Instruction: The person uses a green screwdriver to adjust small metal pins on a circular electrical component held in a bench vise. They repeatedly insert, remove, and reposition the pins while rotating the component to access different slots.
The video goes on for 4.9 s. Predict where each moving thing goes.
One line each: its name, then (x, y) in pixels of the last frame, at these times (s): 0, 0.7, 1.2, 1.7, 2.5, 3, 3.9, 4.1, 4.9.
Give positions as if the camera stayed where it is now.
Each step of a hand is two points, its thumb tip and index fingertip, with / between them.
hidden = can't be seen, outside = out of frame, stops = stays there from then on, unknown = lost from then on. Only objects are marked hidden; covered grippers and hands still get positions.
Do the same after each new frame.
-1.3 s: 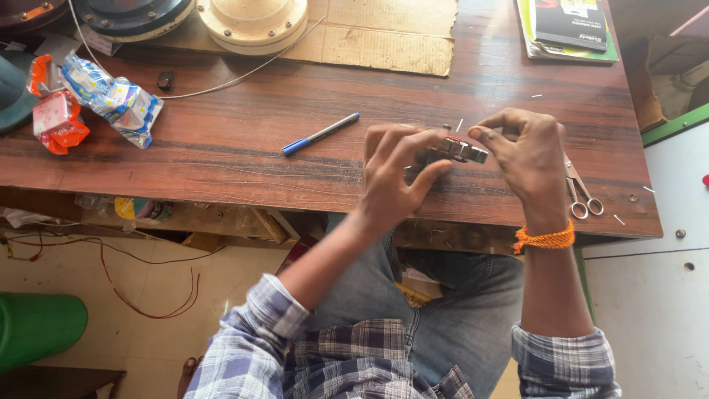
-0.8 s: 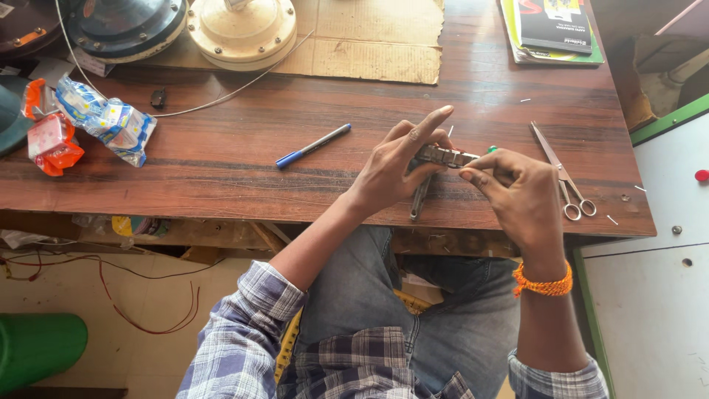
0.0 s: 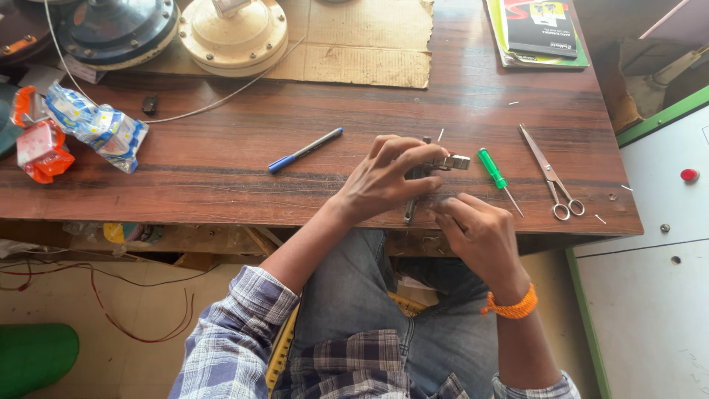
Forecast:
circular motor stator with copper windings: (430, 160) (420, 154) (426, 155) (434, 158) (424, 154) (417, 153) (432, 158) stops
left hand: (424, 192)/(433, 187) (421, 170)/(418, 179) (424, 168)/(416, 155) (432, 176)/(449, 111) (430, 200)/(437, 184) (424, 175)/(418, 177) (435, 176)/(445, 100) (435, 175)/(444, 105) (430, 169)/(443, 150)
right hand: (437, 212)/(437, 205) (436, 135)/(436, 131) (449, 136)/(454, 131) (458, 175)/(458, 170) (431, 221)/(431, 216) (435, 150)/(441, 146) (469, 154)/(472, 152) (456, 172)/(461, 169) (435, 196)/(433, 193)

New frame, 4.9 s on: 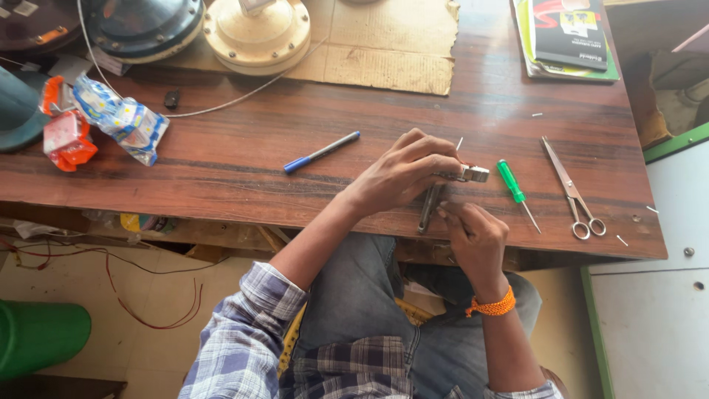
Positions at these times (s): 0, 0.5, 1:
left hand: (446, 182)/(461, 165) (366, 137)/(395, 123) (394, 145)/(409, 142)
right hand: (450, 210)/(447, 206) (451, 216)/(453, 212) (464, 202)/(463, 203)

